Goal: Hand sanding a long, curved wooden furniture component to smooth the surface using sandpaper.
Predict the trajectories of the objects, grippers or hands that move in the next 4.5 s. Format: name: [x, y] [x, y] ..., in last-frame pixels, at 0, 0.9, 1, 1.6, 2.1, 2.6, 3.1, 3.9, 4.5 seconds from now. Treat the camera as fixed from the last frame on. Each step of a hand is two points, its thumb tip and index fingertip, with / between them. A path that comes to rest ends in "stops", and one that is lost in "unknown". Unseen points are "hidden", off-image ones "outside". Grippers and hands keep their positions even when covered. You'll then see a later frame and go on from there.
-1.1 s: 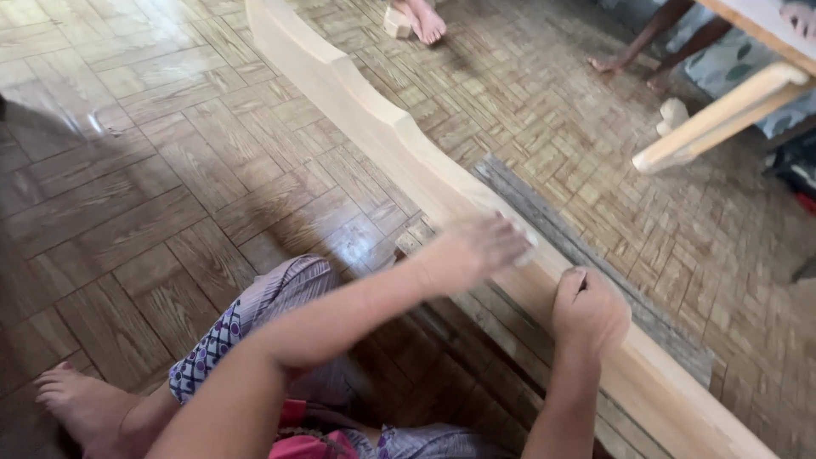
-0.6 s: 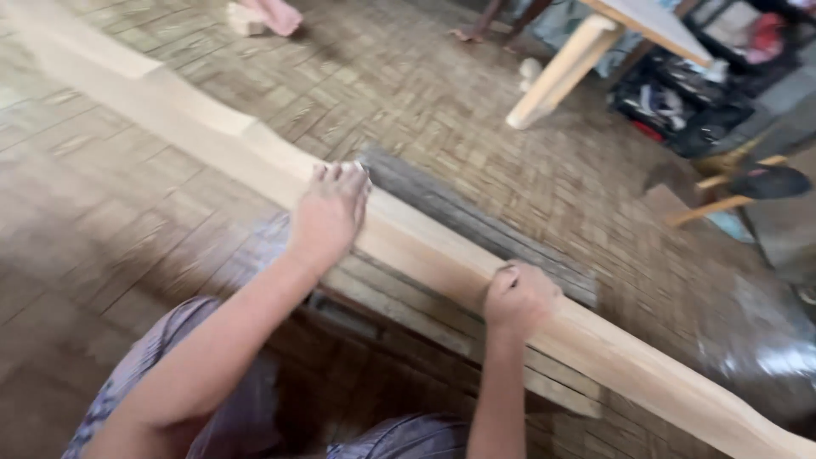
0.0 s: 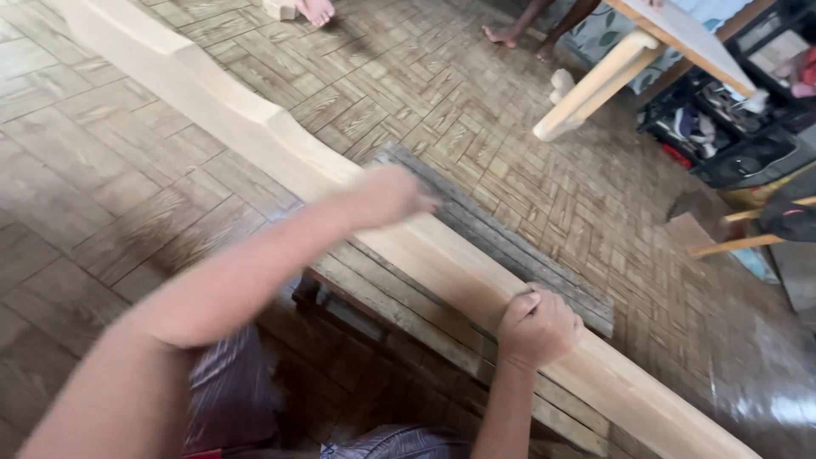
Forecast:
small piece of sandpaper: [421, 199] [356, 166] [305, 134] [325, 159] [247, 94] [270, 105] [214, 52] [190, 44] [232, 74]
long curved wooden plank: [436, 259] [418, 245] [410, 239] [389, 231] [384, 223] stops
left hand: [435, 217]/[420, 213] [342, 188]/[371, 170] [301, 163]/[325, 139] [325, 187]/[336, 161] [240, 105]/[254, 93] [272, 115]/[276, 109] [235, 74]/[237, 60] [195, 72]/[208, 53] [237, 92]/[246, 79]
right hand: [533, 296]/[528, 301] [545, 302]/[529, 302] [545, 300]/[530, 308] [398, 223]/[423, 202] [378, 218]/[410, 193] stops

